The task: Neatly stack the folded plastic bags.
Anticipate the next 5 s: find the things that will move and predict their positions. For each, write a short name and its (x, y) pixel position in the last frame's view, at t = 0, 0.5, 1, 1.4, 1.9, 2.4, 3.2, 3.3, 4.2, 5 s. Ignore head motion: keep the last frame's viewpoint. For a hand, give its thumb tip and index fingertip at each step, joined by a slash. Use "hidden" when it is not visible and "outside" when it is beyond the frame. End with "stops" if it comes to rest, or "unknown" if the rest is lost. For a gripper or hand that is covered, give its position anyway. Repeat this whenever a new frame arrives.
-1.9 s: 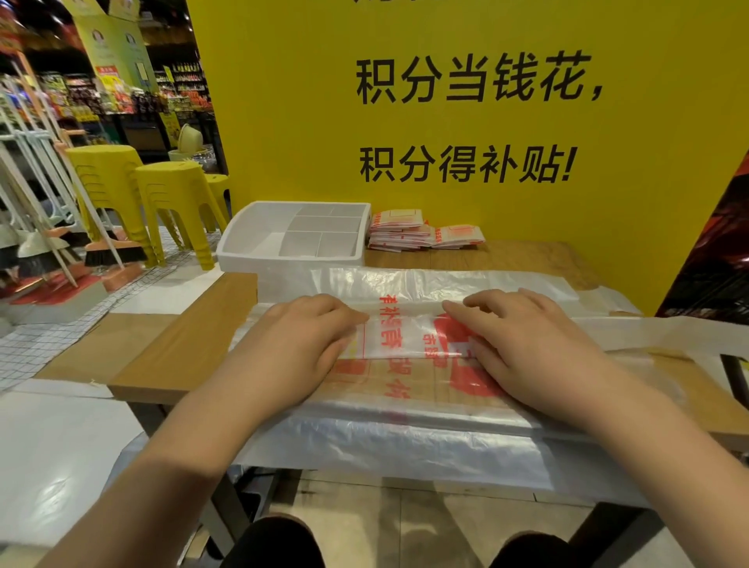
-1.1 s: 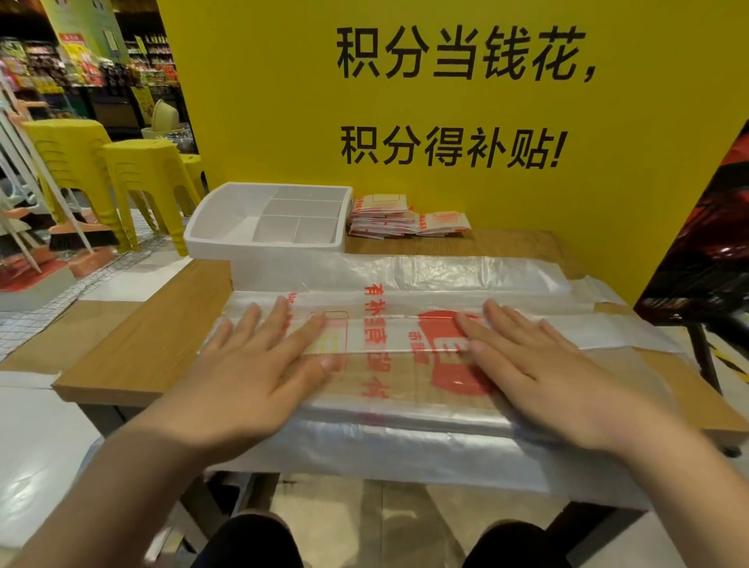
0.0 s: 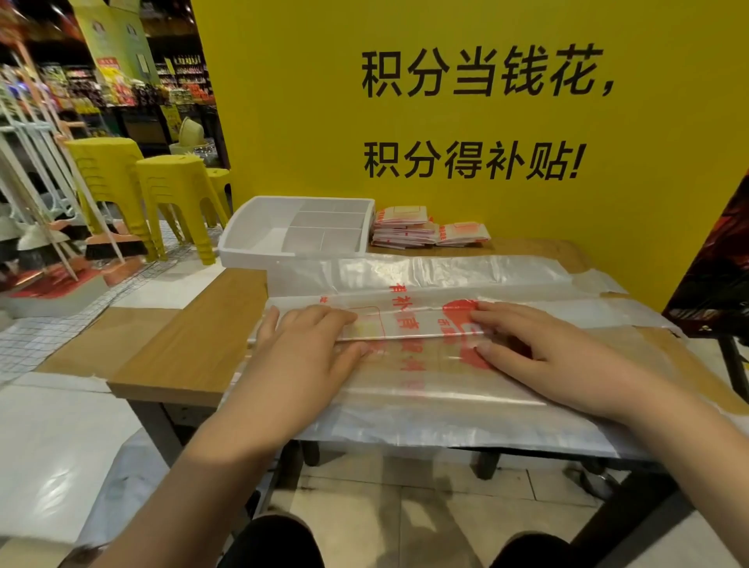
translucent plastic bag with red print: (419, 319) (418, 315) (422, 343) (425, 333) (417, 333) (438, 335) (443, 335) (442, 332) (431, 320) (452, 330)
left hand: (367, 337)/(362, 310) (350, 328)/(359, 328) (359, 341)/(363, 348) (363, 318)/(366, 309) (395, 342)/(409, 326) (335, 355)/(342, 316) (353, 340)/(386, 309) (354, 337)/(386, 313) (358, 312)/(371, 277) (380, 352)/(382, 308)
right hand: (480, 346)/(464, 309) (476, 340)/(457, 315) (492, 360)/(469, 341) (474, 326)/(453, 288) (431, 356)/(412, 333) (560, 354)/(529, 325) (485, 353)/(460, 320) (487, 349)/(463, 321) (464, 306)/(454, 281) (539, 329)/(522, 298)

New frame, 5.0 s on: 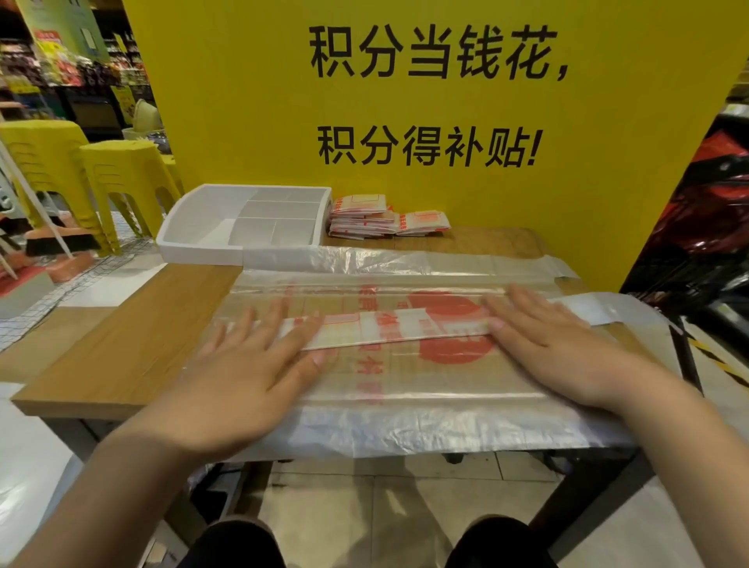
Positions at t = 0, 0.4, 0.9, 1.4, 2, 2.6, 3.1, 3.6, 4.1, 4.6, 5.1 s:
translucent plastic bag with red print: (404, 326) (401, 326) (389, 323) (412, 250) (427, 334) (419, 376) (423, 394) (423, 394) (428, 350) stops
left hand: (321, 354)/(330, 305) (325, 347)/(322, 307) (313, 310)/(326, 309) (453, 328)/(416, 253) (422, 407)/(418, 361) (432, 449)/(420, 394) (379, 464)/(412, 488) (400, 514)/(429, 476) (426, 454)/(426, 462) (416, 437)/(421, 440) (438, 524)/(440, 417)
right hand: (491, 321)/(477, 289) (504, 327)/(505, 285) (427, 318)/(414, 306) (404, 202)/(408, 213) (437, 250)/(436, 252) (480, 497)/(464, 440) (437, 526)/(442, 465) (447, 541)/(445, 521) (452, 448)/(464, 430) (455, 453)/(467, 404) (455, 437)/(455, 405)

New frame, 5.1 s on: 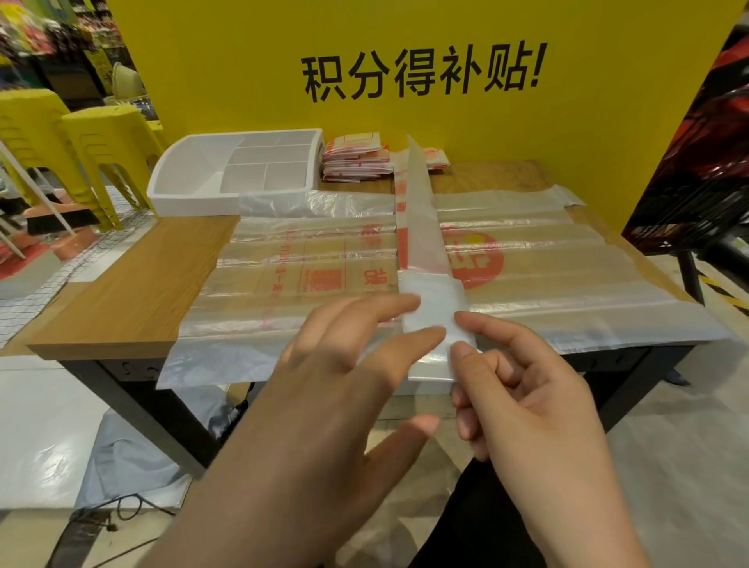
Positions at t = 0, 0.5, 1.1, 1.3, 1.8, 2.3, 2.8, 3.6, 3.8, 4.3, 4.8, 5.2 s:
translucent plastic bag with red print: (426, 265) (423, 267) (422, 253) (421, 243) (423, 222) (422, 215) (417, 214) (422, 227) (419, 225) (414, 252) (404, 254) (406, 259)
left hand: (439, 420)/(439, 327) (420, 375)/(428, 315) (402, 333)/(422, 294) (397, 318)/(420, 287) (406, 287)/(414, 270) (411, 254)/(410, 250) (404, 248)/(407, 237) (393, 274)/(387, 244) (385, 270)/(377, 245) (340, 289)/(347, 267) (371, 288)/(362, 240) (369, 295)/(366, 237)
right hand: (455, 347)/(454, 317) (452, 407)/(456, 328) (448, 338)/(430, 301) (454, 319)/(432, 299) (438, 271)/(428, 274) (435, 248)/(436, 252) (434, 249)/(440, 259) (438, 292)/(387, 268) (430, 284)/(401, 241) (395, 291)/(370, 269) (400, 290)/(368, 257) (456, 263)/(427, 236)

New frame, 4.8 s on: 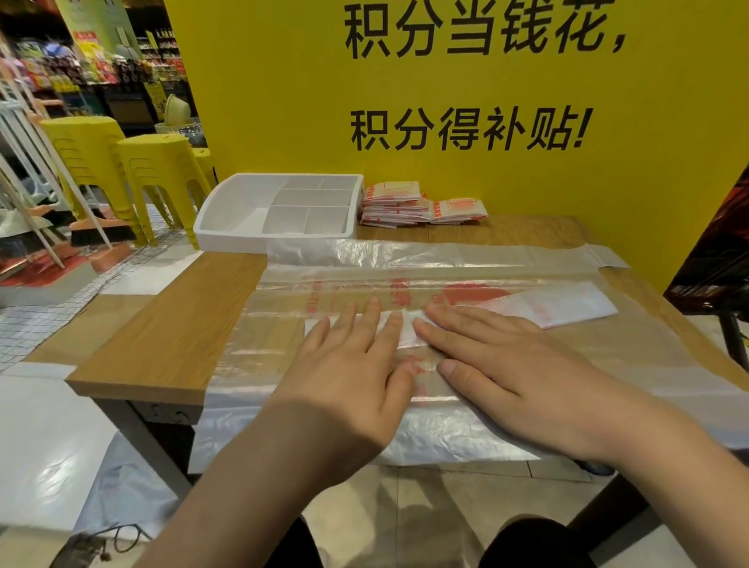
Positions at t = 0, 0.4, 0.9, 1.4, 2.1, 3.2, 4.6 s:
translucent plastic bag with red print: (451, 319) (450, 323) (468, 320) (429, 344) (436, 338) (440, 307) (430, 316)
left hand: (414, 353)/(405, 297) (413, 361)/(410, 295) (414, 353)/(410, 300) (408, 360)/(417, 367) (386, 364)/(421, 336) (416, 336)/(415, 311) (430, 362)/(433, 303)
right hand: (448, 362)/(411, 317) (506, 334)/(471, 297) (551, 316)/(545, 272) (520, 335)/(495, 295) (460, 410)/(436, 377) (446, 347)/(460, 276) (455, 364)/(433, 302)

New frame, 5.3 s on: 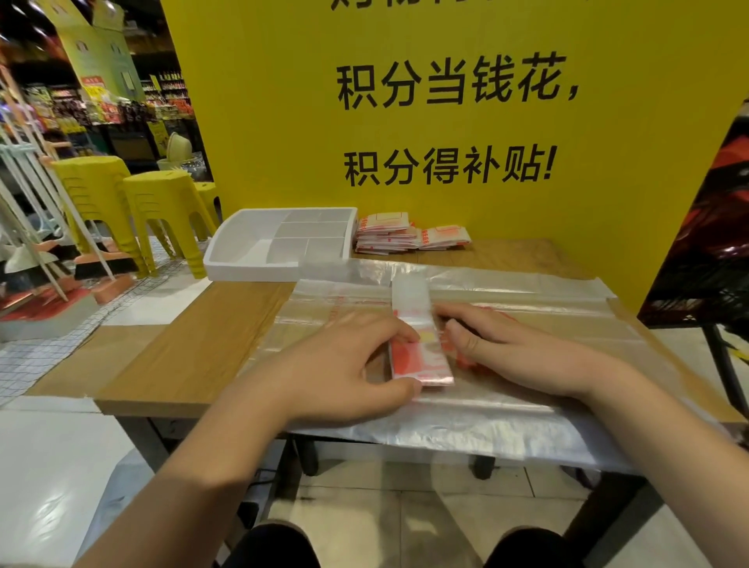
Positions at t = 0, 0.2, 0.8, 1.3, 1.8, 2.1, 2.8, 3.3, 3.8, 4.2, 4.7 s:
translucent plastic bag with red print: (419, 334) (421, 354) (431, 342) (428, 322) (409, 330) (409, 334) (408, 331) (414, 341) (420, 340) (417, 315) (473, 207)
left hand: (420, 385)/(422, 331) (425, 408)/(428, 357) (415, 386)/(414, 351) (403, 347)/(403, 345) (400, 333)/(405, 315) (417, 344)/(408, 333) (376, 337)/(411, 309) (404, 334)/(412, 309) (390, 341)/(406, 311) (386, 306)/(402, 281) (431, 209)/(444, 204)
right hand: (445, 324)/(430, 305) (453, 321)/(436, 306) (441, 365)/(414, 345) (430, 342)/(426, 332) (422, 328)/(412, 307) (420, 334)/(416, 315) (433, 334)/(431, 322) (424, 342)/(401, 321) (457, 352)/(431, 319) (447, 324)/(433, 299) (485, 199)/(502, 193)

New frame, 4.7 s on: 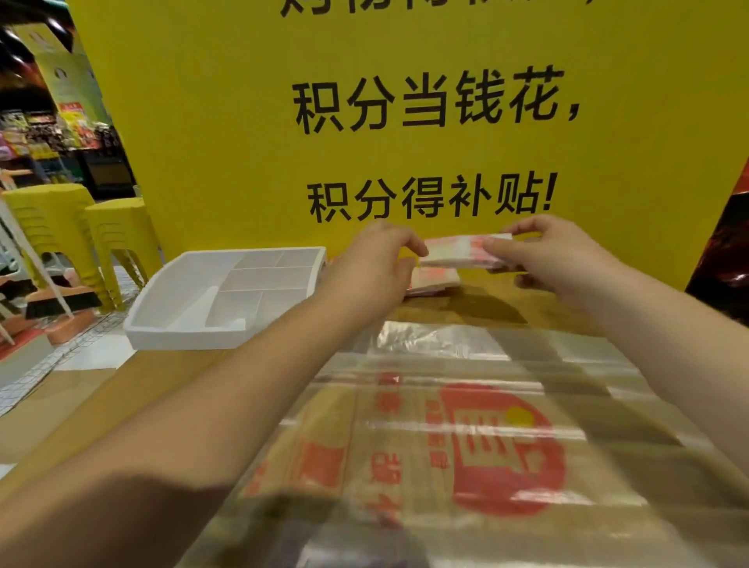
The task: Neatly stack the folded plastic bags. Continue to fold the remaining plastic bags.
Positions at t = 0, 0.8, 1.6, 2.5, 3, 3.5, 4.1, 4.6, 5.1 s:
translucent plastic bag with red print: (463, 251) (438, 269) (431, 298) stops
translucent plastic bag with red print: (433, 445) (433, 445) (433, 445) (399, 414) (394, 401) (393, 398) (397, 400) (403, 419) (395, 417)
left hand: (412, 256)/(427, 248) (418, 284)/(420, 270) outside/(342, 479) (149, 550)/(155, 485) outside/(347, 533) outside/(261, 499) outside/(271, 486) outside/(271, 534) (230, 535)/(265, 527)
right hand: (479, 240)/(498, 232) (466, 263)/(455, 260) outside/(451, 514) (524, 516)/(520, 480) outside/(360, 507) (678, 519)/(621, 436) outside/(446, 468) outside/(515, 491) (515, 520)/(495, 487)

